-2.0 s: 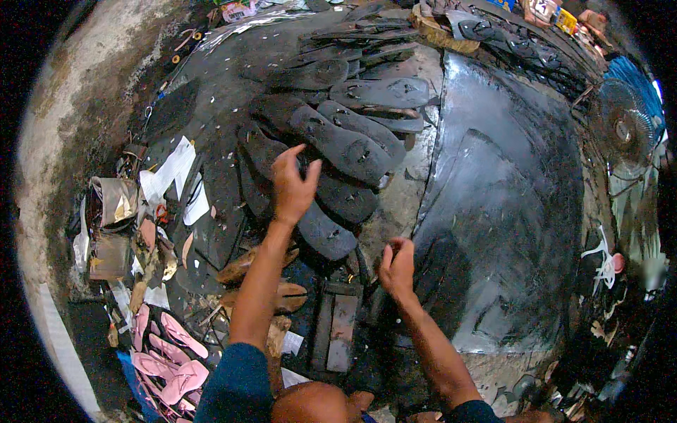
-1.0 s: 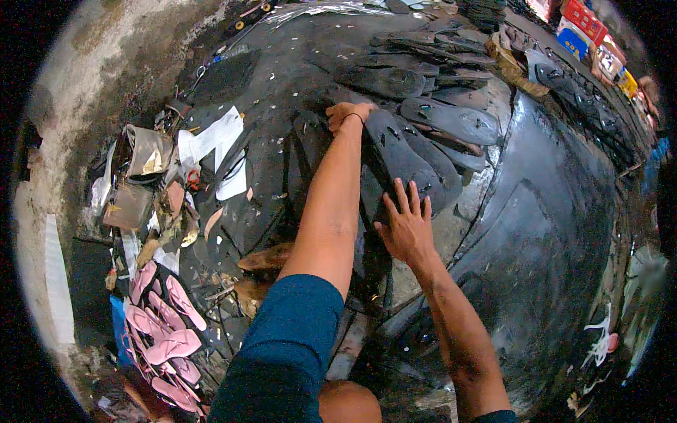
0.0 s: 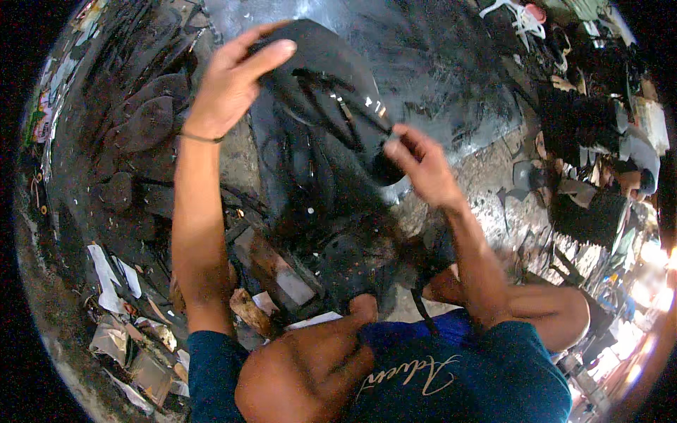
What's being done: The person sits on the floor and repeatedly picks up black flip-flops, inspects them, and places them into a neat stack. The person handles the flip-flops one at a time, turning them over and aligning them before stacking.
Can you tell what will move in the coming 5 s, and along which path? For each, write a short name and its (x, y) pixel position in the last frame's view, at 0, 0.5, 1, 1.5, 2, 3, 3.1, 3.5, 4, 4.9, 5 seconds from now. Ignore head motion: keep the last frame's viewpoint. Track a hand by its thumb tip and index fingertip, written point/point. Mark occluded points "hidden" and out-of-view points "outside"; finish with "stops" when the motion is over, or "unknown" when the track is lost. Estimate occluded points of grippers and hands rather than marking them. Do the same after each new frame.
black flip-flop with round sticker: (330, 97) (353, 141) (401, 186) stops
black flip-flop with round sticker: (143, 125) (143, 125) (143, 125) (143, 125) (143, 125) (279, 54) (282, 90) (356, 66) (306, 109) (317, 68) (297, 93)
left hand: (277, 36)/(296, 23) (344, 95)/(336, 74) (311, 102)/(290, 78) (268, 142)/(263, 148) (298, 179)/(283, 178) (186, 63)/(159, 46) (225, 72)/(210, 56) (288, 128)/(269, 123) (253, 75)/(242, 79) (241, 60)/(250, 60) (250, 63)/(247, 60)
right hand: (387, 146)/(386, 131) (362, 183)/(376, 169) (367, 179)/(392, 162) (365, 157)/(395, 143) (446, 177)/(457, 171) (368, 50)/(348, 54) (357, 96)/(348, 94) (377, 115)/(385, 105) (349, 143)/(347, 131) (376, 109)/(374, 97) (351, 134)/(353, 119)

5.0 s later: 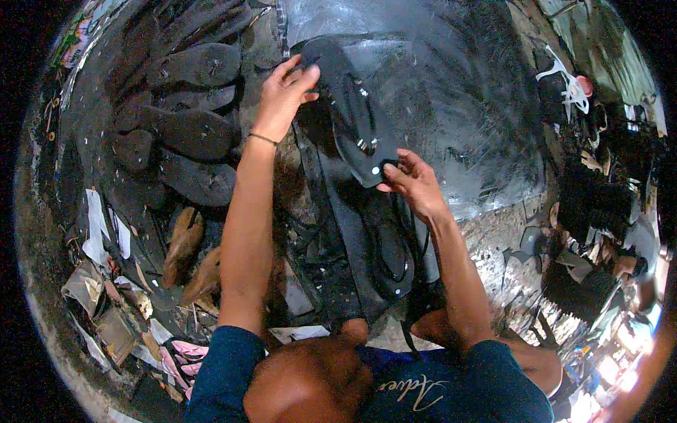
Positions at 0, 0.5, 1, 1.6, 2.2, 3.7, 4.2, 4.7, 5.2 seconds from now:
black flip-flop with round sticker: (349, 111) (341, 127) (341, 116) stops
black flip-flop with rectangular label: (194, 66) (194, 66) (194, 66) (191, 80) (178, 68) (388, 98) stops
left hand: (311, 65)/(305, 58) (326, 88)/(308, 71) (321, 82)/(294, 58) (195, 73)/(178, 64) (125, 95)/(122, 99) (356, 148)/(347, 128) (341, 172)/(329, 153) (288, 179)/(274, 166) (331, 219)/(318, 210)
right hand: (389, 166)/(393, 151) (369, 178)/(381, 167) (378, 170)/(406, 146) (404, 181)/(421, 162) (243, 131)/(229, 93) (375, 89)/(408, 46) (288, 77)/(306, 31) (316, 187)/(334, 130) (380, 233)/(415, 184)

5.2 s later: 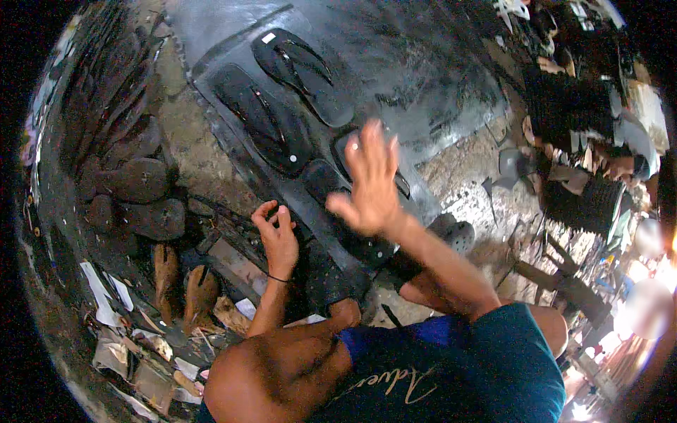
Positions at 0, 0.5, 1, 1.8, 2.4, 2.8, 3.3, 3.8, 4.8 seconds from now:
black flip-flop with round sticker: (330, 196) (330, 196) (348, 200) hidden hidden hidden hidden hidden hidden
large glossy black rubber sheet: (370, 48) (370, 48) (370, 48) (370, 48) (330, 56) (356, 62) (324, 33) stops
black flip-flop: (129, 180) (129, 180) (129, 180) (129, 180) (129, 180) (129, 180) (129, 180) (127, 177) (319, 186)
left hand: (284, 206)/(272, 201) (285, 202)/(267, 190) (243, 126)/(241, 139) unknown
right hand: (324, 204)/(345, 143) (381, 193)/(411, 159) (395, 225)/(401, 227) unknown

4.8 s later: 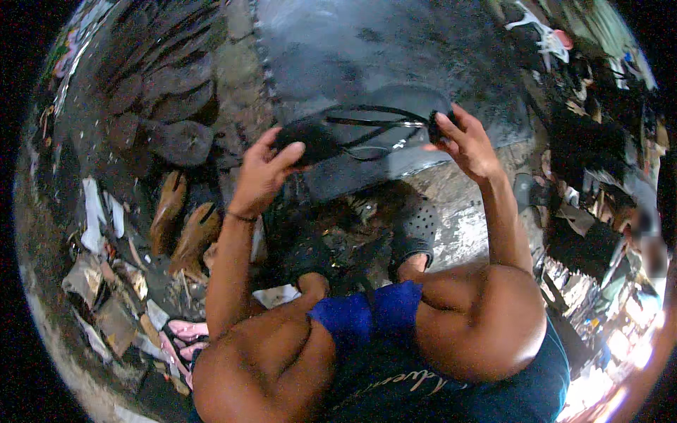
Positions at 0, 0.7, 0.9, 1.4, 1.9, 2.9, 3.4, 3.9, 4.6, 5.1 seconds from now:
large glossy black rubber sheet: (391, 58) (388, 60) (395, 60) (366, 23) stops
black flip-flop: (362, 129) (399, 97) (435, 81) (398, 124) (371, 156) (357, 159) stops
black flip-flop with round sticker: (175, 104) (175, 104) (175, 104) (175, 104) (175, 104) (175, 104) (204, 104) (240, 84) (270, 42) (348, 106)
left hand: (298, 145)/(295, 128) (301, 171)/(287, 170) (314, 135)/(337, 139) (284, 157)/(278, 151) (324, 176)/(304, 167) (230, 91)/(202, 71) (232, 151)/(198, 117) (206, 118)/(193, 86) (298, 69)/(288, 19) (296, 117)/(287, 109)
right hand: (440, 113)/(432, 104) (467, 117)/(460, 112) (492, 126)/(483, 119) (467, 133)/(463, 123) (418, 144)/(428, 136) (391, 159)/(396, 135) (233, 106)/(245, 98) (287, 85)/(296, 74) (349, 48)/(347, 40) (404, 100)/(401, 87)

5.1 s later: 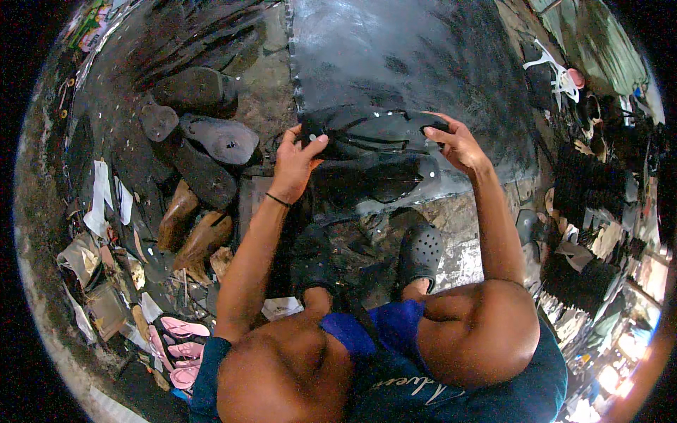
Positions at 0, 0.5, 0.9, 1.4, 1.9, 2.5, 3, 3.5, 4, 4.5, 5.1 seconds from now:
black flip-flop with round sticker: (204, 173) (204, 173) (204, 173) (187, 173) (214, 167) (371, 95) (365, 97) stops
black flip-flop with round sticker: (196, 90) (196, 90) (196, 90) (196, 90) (196, 90) (196, 90) (196, 90) (196, 90) (189, 90) (192, 80) (336, 31)
black flip-flop with rectangular label: (159, 119) (159, 119) (159, 119) (159, 119) (159, 119) (159, 119) (159, 119) (171, 120) (184, 147) stops
left hand: (322, 136)/(313, 127) (335, 156)/(313, 148) (232, 144)/(218, 129) (203, 177)/(206, 180) (210, 197)/(199, 176) (320, 106)/(312, 95) (326, 113)/(312, 95) (186, 133)/(177, 106) (223, 158)/(201, 137) (195, 96)/(175, 81) (278, 50)/(271, 46)
right hand: (424, 131)/(422, 119) (417, 135)/(435, 123) (305, 144)/(288, 129) (266, 180)/(233, 163) (292, 180)/(261, 170) (417, 90)/(426, 85) (422, 102)/(439, 90) (395, 133)/(394, 116) (236, 81)/(239, 63) (218, 98)/(219, 101) (396, 38)/(391, 31)

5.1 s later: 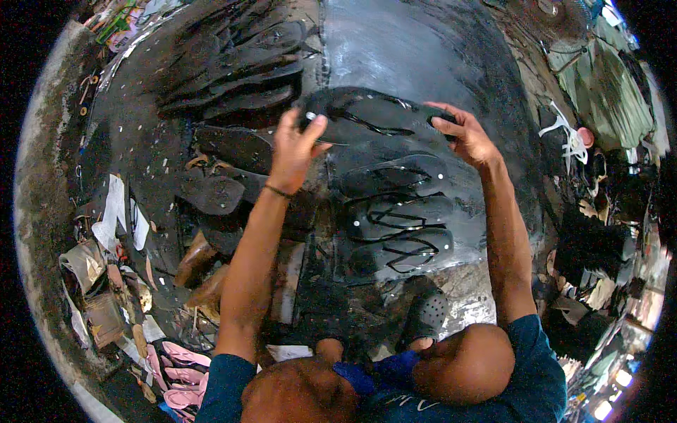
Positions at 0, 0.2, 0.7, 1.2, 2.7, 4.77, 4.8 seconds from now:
black flip-flop with round sticker: (376, 114) (387, 141) stops
black flip-flop with rectangular label: (209, 192) (209, 192) (209, 192) (234, 202) (384, 84) (385, 124) (385, 124)
black flip-flop with rectangular label: (235, 148) (235, 148) (235, 148) (235, 148) (235, 148) (373, 91) (374, 89)
left hand: (314, 120)/(306, 111) (342, 146)/(328, 143) (335, 157)/(315, 138) (224, 212)/(218, 192) (227, 112)/(233, 111) (348, 99)/(325, 100) (348, 101)/(326, 100)
right hand: (427, 119)/(421, 107) (429, 134)/(436, 126) (412, 131)/(423, 117) (259, 194)/(230, 179) (443, 72)/(435, 73) (413, 91)/(425, 86) (416, 90)/(427, 83)

